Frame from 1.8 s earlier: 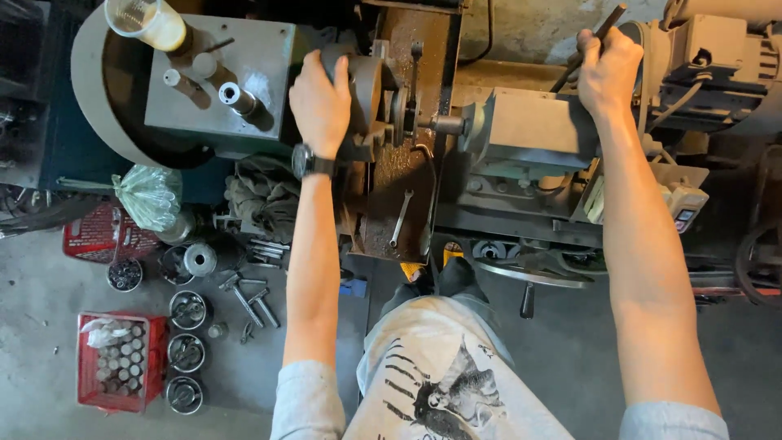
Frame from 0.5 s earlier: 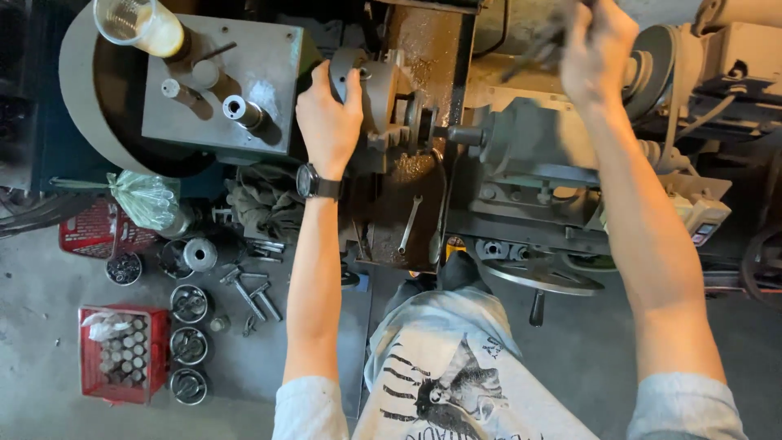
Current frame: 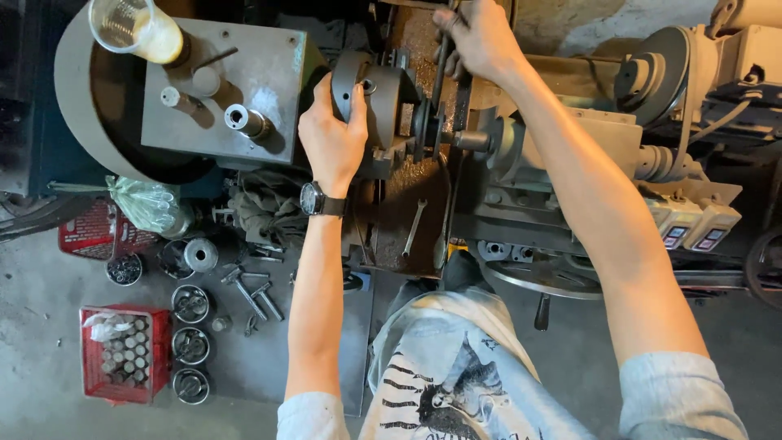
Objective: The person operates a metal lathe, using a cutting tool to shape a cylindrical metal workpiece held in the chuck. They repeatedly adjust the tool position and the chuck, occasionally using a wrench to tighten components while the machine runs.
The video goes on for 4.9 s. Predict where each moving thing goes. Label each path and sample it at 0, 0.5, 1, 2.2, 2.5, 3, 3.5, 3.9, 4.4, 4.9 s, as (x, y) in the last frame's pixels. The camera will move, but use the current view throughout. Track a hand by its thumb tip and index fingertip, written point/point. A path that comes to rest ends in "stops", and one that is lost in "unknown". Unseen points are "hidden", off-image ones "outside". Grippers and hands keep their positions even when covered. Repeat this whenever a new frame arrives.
round metal lathe chuck: (370, 110) (371, 108) (365, 125) (373, 119) (374, 116) (374, 117) (364, 114) (375, 122) stops
dark T-handle chuck key: (442, 59) (533, 60) (616, 62) (507, 56) (447, 54) (458, 47) (628, 61) stops
left hand: (357, 88)/(334, 73) (356, 104)/(329, 88) (346, 202)/(338, 189) (369, 64)/(344, 56) (368, 55)/(342, 61) (369, 55)/(347, 66) (360, 184)/(336, 172) (370, 74)/(348, 48) (359, 170)/(329, 154) (364, 74)/(354, 54)
right hand: (442, 15)/(443, 12) outside (613, 47)/(617, 71) outside/(524, 3) (447, 8)/(448, 29) (466, 10)/(459, 10) (622, 50)/(622, 71) (630, 53)/(623, 59) (635, 50)/(627, 62) (632, 50)/(627, 64)

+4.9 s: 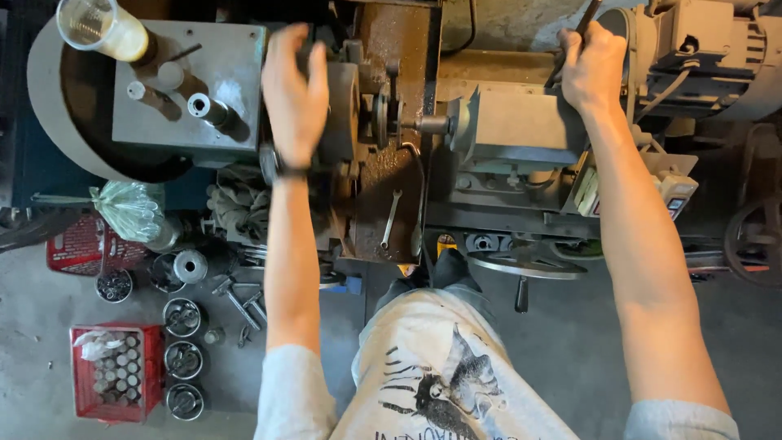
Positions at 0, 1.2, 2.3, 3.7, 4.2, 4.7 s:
dark T-handle chuck key: (574, 39) (568, 49) (575, 43) (399, 55) (530, 39) (572, 44)
left hand: (315, 58)/(305, 39) (330, 30)/(313, 18) (321, 56)/(299, 39) (324, 44)/(308, 50) (316, 83)/(295, 67) (307, 143)/(293, 125)
right hand: (572, 29)/(570, 44) (582, 32)/(570, 36) (575, 27)/(569, 37) (398, 8)/(395, 23) (544, 2)/(543, 10) (577, 31)/(565, 36)

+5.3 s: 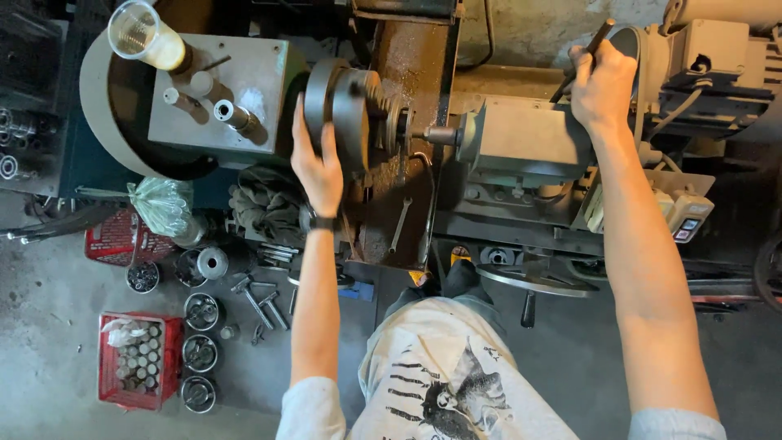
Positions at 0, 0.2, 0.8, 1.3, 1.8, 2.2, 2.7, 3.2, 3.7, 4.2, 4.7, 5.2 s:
dark T-handle chuck key: (582, 61) (583, 62) (582, 61) (583, 62) (585, 61) (585, 64) (591, 61) (474, 236) (430, 245) (421, 238) (413, 231) (406, 225)
small silver wrench: (400, 226) (400, 226) (400, 226) (400, 226) (400, 226) (400, 226) (400, 226) (400, 226) (400, 226) (399, 228) (406, 199) (424, 177)
left hand: (326, 126)/(301, 103) (339, 188)/(319, 173) (339, 58)/(316, 62) (332, 172)/(307, 157) (339, 53)/(319, 53) (328, 89)/(310, 73) (333, 190)/(317, 174) (345, 57)/(320, 60) (327, 161)/(301, 141) (310, 179)/(295, 164) (335, 62)/(314, 57) (326, 80)/(308, 67)
right hand: (587, 50)/(573, 51) (586, 48)/(575, 51) (582, 45)/(583, 67) (582, 47)/(576, 58) (582, 48)/(576, 56) (586, 47)/(582, 60) (603, 49)/(594, 48) (484, 236)/(466, 229) (421, 245)/(420, 236) (407, 225)/(411, 221) (399, 209)/(404, 200) (424, 186)/(429, 179)

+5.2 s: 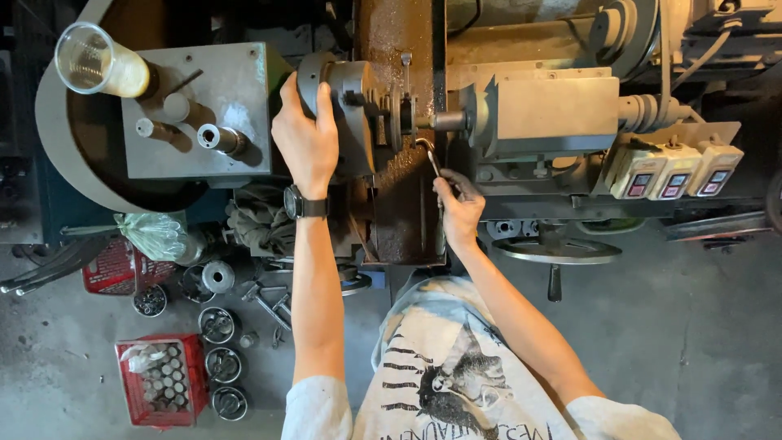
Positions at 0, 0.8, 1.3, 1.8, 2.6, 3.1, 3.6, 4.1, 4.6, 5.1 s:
small silver wrench: (436, 172) (424, 167) (425, 164) (430, 156) (423, 161) (430, 161) (428, 162) (423, 179) (420, 167) (403, 224)
left hand: (321, 87)/(296, 73) (320, 120)/(291, 100) (324, 132)/(290, 114) (335, 175)/(302, 159) (322, 104)/(293, 86) (327, 151)/(293, 134) (344, 187)/(321, 178) (319, 103)/(289, 82) (321, 107)/(291, 89) (322, 90)/(295, 75)
right hand: (438, 181)/(441, 173) (421, 168)/(425, 163) (422, 161)/(425, 158) (429, 157)/(432, 152) (421, 166)/(424, 164) (429, 156)/(428, 151) (427, 160)/(427, 155) (419, 157)/(418, 161) (421, 161)/(422, 165) (420, 213)/(425, 205)

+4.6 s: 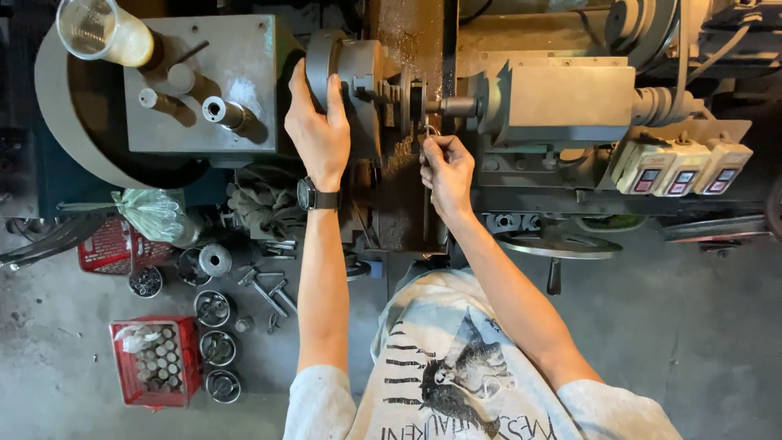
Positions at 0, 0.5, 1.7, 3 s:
dark T-handle chuck key: (426, 218) (431, 203) (458, 211) (458, 219)
small silver wrench: (429, 149) (407, 209) stops
left hand: (331, 80)/(301, 59) (333, 62)/(305, 46) (333, 83)/(303, 62) (334, 84)/(303, 65)
right hand: (429, 143)/(430, 148) (424, 198)/(429, 191) (453, 216)/(453, 210) (452, 221)/(450, 218)

